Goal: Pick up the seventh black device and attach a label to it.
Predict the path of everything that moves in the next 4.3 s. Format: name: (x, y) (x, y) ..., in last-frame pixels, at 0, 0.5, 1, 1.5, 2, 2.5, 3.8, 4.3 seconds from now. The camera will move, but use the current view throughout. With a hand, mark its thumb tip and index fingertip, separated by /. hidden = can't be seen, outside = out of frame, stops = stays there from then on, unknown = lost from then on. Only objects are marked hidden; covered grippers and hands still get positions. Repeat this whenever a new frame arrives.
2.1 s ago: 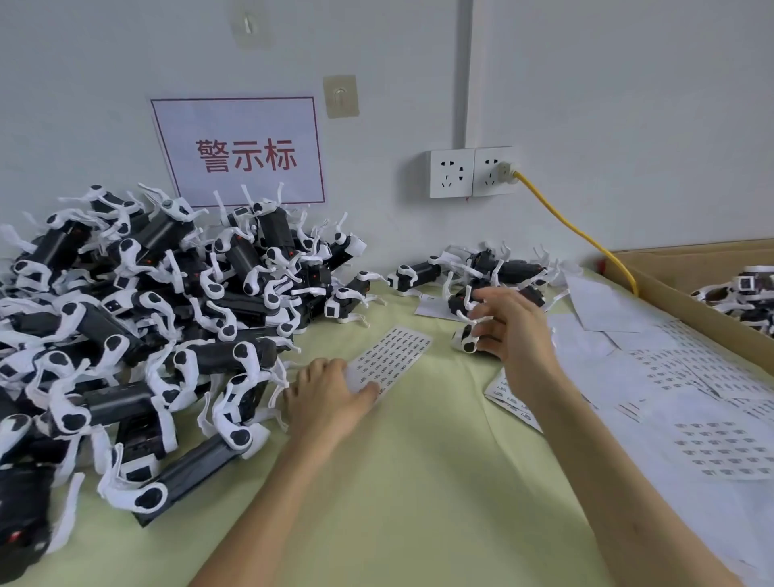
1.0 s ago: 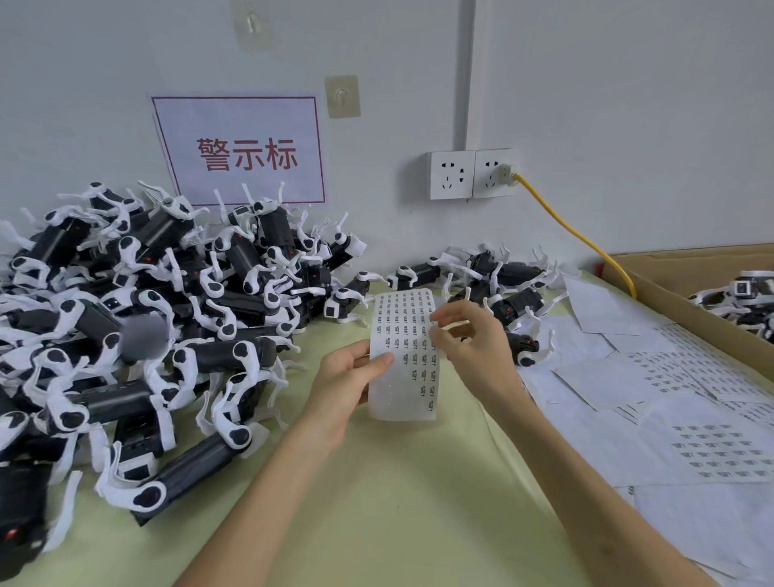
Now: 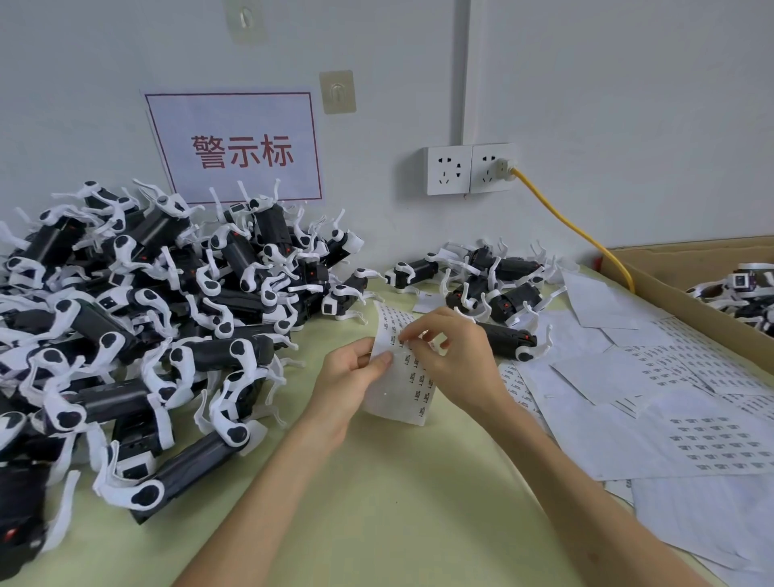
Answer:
white label sheet: (400, 367) (407, 381) (411, 390) (406, 383) (396, 391) stops
black device with white legs: (221, 353) (221, 353) (221, 353) (221, 353) (221, 353) (221, 353) (221, 353) (256, 328)
small printed label: hidden hidden (402, 346) (416, 327) (402, 357) (383, 340) (395, 346) (395, 345)
left hand: (388, 357)/(401, 348) (395, 357)/(409, 352) (393, 367)/(407, 363) (390, 373)/(378, 334) (394, 358)/(401, 357) (376, 344)/(381, 341) (242, 322)/(299, 332) (281, 318)/(312, 339)
right hand: (413, 342)/(400, 341) (398, 352)/(399, 342) (409, 348)/(406, 351) (423, 332)/(416, 330) (411, 359)/(393, 337) (398, 361)/(380, 322) (396, 349)/(396, 352) (396, 348)/(396, 351)

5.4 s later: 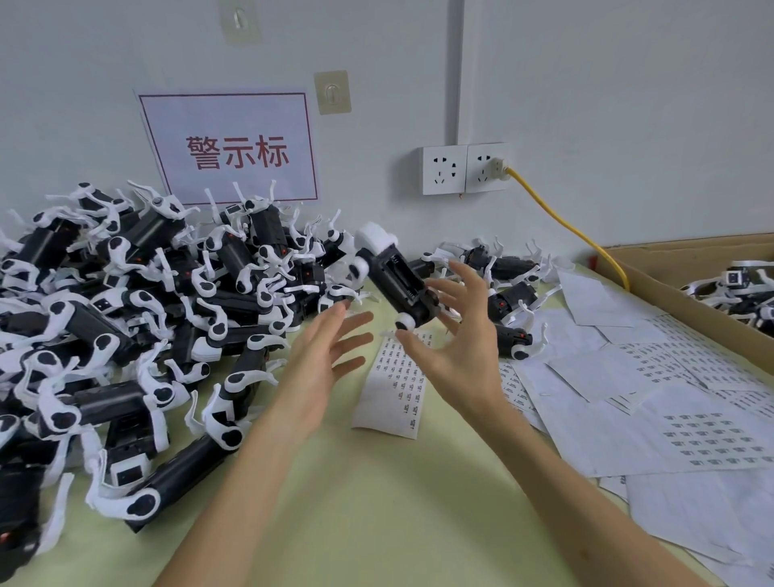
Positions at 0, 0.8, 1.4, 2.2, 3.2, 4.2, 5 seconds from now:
black device with white legs: (397, 283) (369, 334) (383, 295) (366, 344) (376, 342) stops
small printed label: hidden hidden hidden (418, 299) (394, 324) stops
left hand: (342, 304)/(360, 303) (358, 311)/(390, 316) (370, 339)/(388, 300) (364, 321)/(392, 329) (369, 321)/(390, 321) (369, 323)/(384, 320) (371, 324)/(383, 323)
right hand: (397, 329)/(445, 265) (361, 363)/(366, 294) (407, 298)/(423, 287) (415, 307)/(421, 292) (394, 324)/(391, 335) stops

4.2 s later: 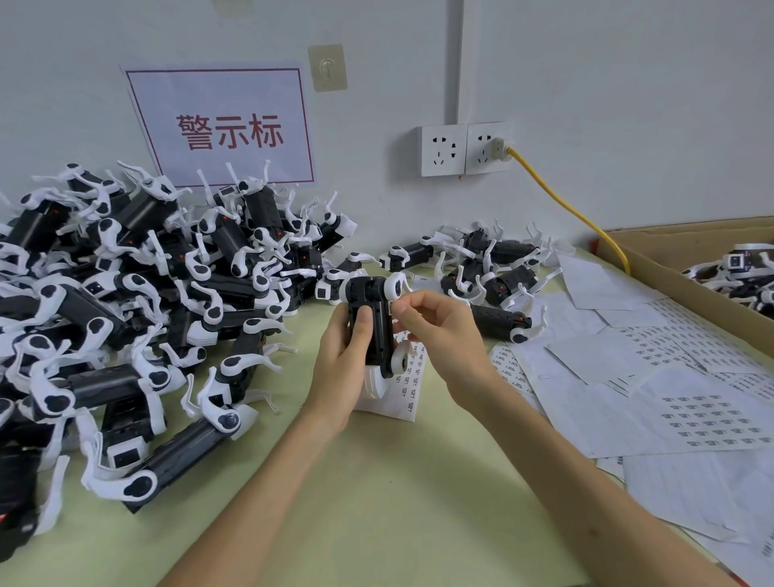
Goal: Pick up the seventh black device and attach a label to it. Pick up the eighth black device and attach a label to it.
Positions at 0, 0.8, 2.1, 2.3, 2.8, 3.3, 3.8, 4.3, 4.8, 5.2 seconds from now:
black device with white legs: (373, 324) (372, 326) (380, 332) (381, 332) (375, 332) (376, 336) (380, 334) (399, 364) outside hidden
left hand: (366, 305)/(381, 303) (368, 306)/(381, 306) (366, 301)/(399, 307) (368, 299)/(401, 311) (362, 301)/(403, 307) (363, 301)/(404, 307) (370, 306)/(408, 318) (358, 326)/(386, 348) (331, 327)/(335, 315) (320, 339)/(305, 310)
right hand: (394, 305)/(390, 314) (392, 305)/(391, 316) (392, 311)/(408, 325) (395, 313)/(413, 326) (383, 317)/(406, 336) (383, 315)/(405, 335) (419, 315)/(426, 306) (414, 360)/(409, 356) (605, 261)/(578, 260) (524, 263)/(515, 263)

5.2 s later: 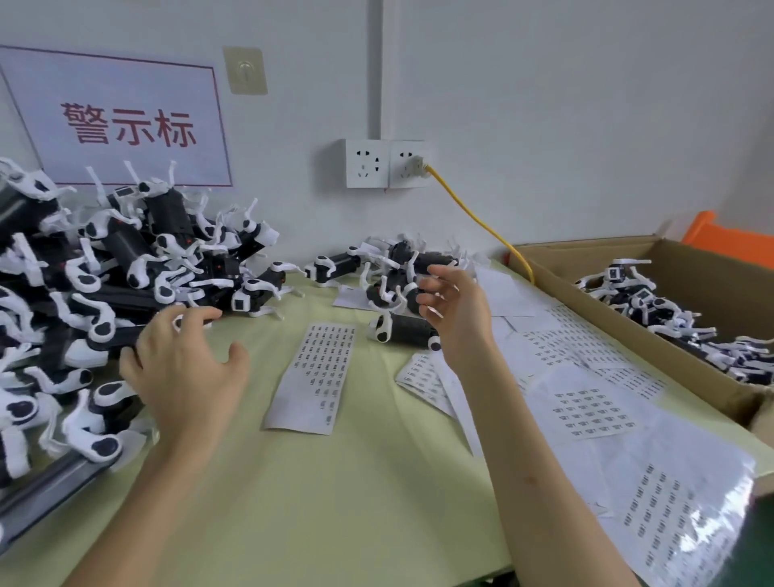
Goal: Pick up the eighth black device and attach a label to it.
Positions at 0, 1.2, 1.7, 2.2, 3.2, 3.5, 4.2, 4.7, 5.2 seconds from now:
black device with white legs: (112, 382) (153, 320) (277, 298) (275, 320) (312, 314) (286, 328) (268, 319) (231, 313) (225, 312)
right hand: (437, 275)/(429, 274) (127, 336)/(141, 323) (319, 300)/(310, 308) (309, 318)/(312, 283) (324, 298)/(303, 326) (292, 318)/(287, 317) (307, 320)/(282, 303) (308, 333)/(310, 300) (303, 389)/(321, 339)

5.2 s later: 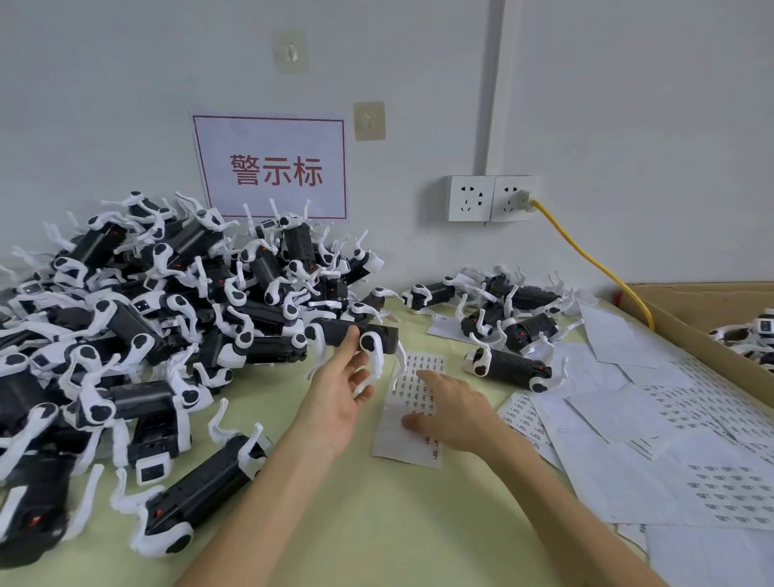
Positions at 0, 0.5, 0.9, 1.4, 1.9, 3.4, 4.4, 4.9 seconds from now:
white label sheet: (411, 409) (418, 409) (412, 411) (399, 418) (400, 418) (400, 420) (411, 443) (411, 443)
black device with white legs: (351, 335) (333, 343) (346, 343) (375, 346) stops
left hand: (359, 329)/(372, 344) (342, 339)/(370, 355) (389, 358)/(383, 351) (393, 380)/(391, 342) (393, 379)/(401, 359) (389, 384)/(409, 356) (403, 360)/(416, 373) (398, 356)/(403, 360)
right hand: (402, 414)/(419, 366) (415, 416)/(411, 375) (404, 403)/(405, 374) (406, 372)/(401, 367) (406, 367)/(408, 373) (414, 361)/(410, 367) (407, 359)/(411, 364) (412, 352)/(404, 363)

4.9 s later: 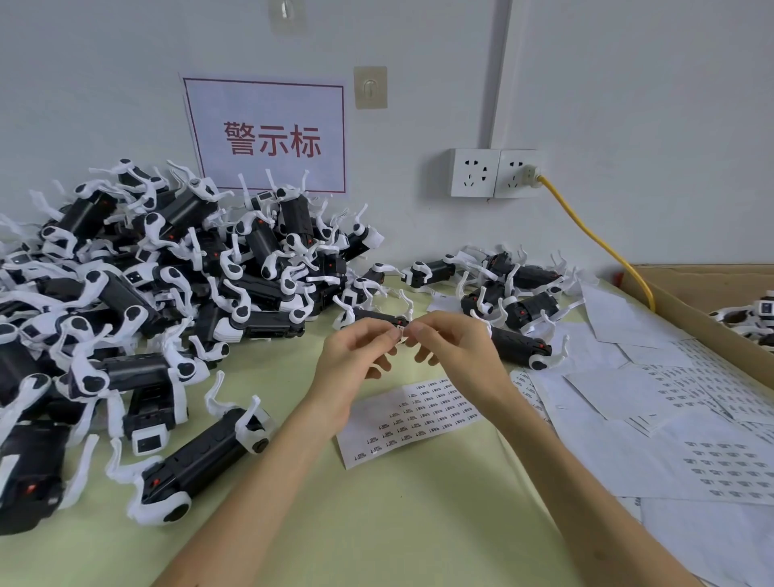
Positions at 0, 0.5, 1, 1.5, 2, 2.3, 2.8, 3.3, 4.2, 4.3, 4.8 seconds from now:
black device with white legs: (373, 320) (373, 320) (373, 320) (373, 320) (373, 320) (373, 320) (373, 306) (422, 324) (430, 301) (421, 307) (409, 310)
small printed label: (403, 332) (409, 328) (410, 326) (419, 337) (433, 313) (442, 310) (446, 305) hidden hidden hidden hidden
left hand: (398, 331)/(403, 335) (392, 333)/(409, 327) (391, 342)/(409, 326) (401, 355)/(416, 328) (387, 370)/(391, 326) (366, 337)/(383, 295) (386, 322)/(383, 297) (398, 347)/(422, 306) (351, 299)/(367, 298) (347, 291)/(385, 299) (361, 293)/(397, 303)
right hand: (412, 327)/(404, 338) (416, 328)/(413, 333) (414, 326)/(415, 326) (423, 337)/(426, 346) (448, 321)/(430, 312) (460, 319)/(441, 308) (463, 315)/(444, 308) (430, 300)/(402, 318) (432, 316)/(456, 269) (435, 322)/(444, 270) (428, 331)/(436, 274)

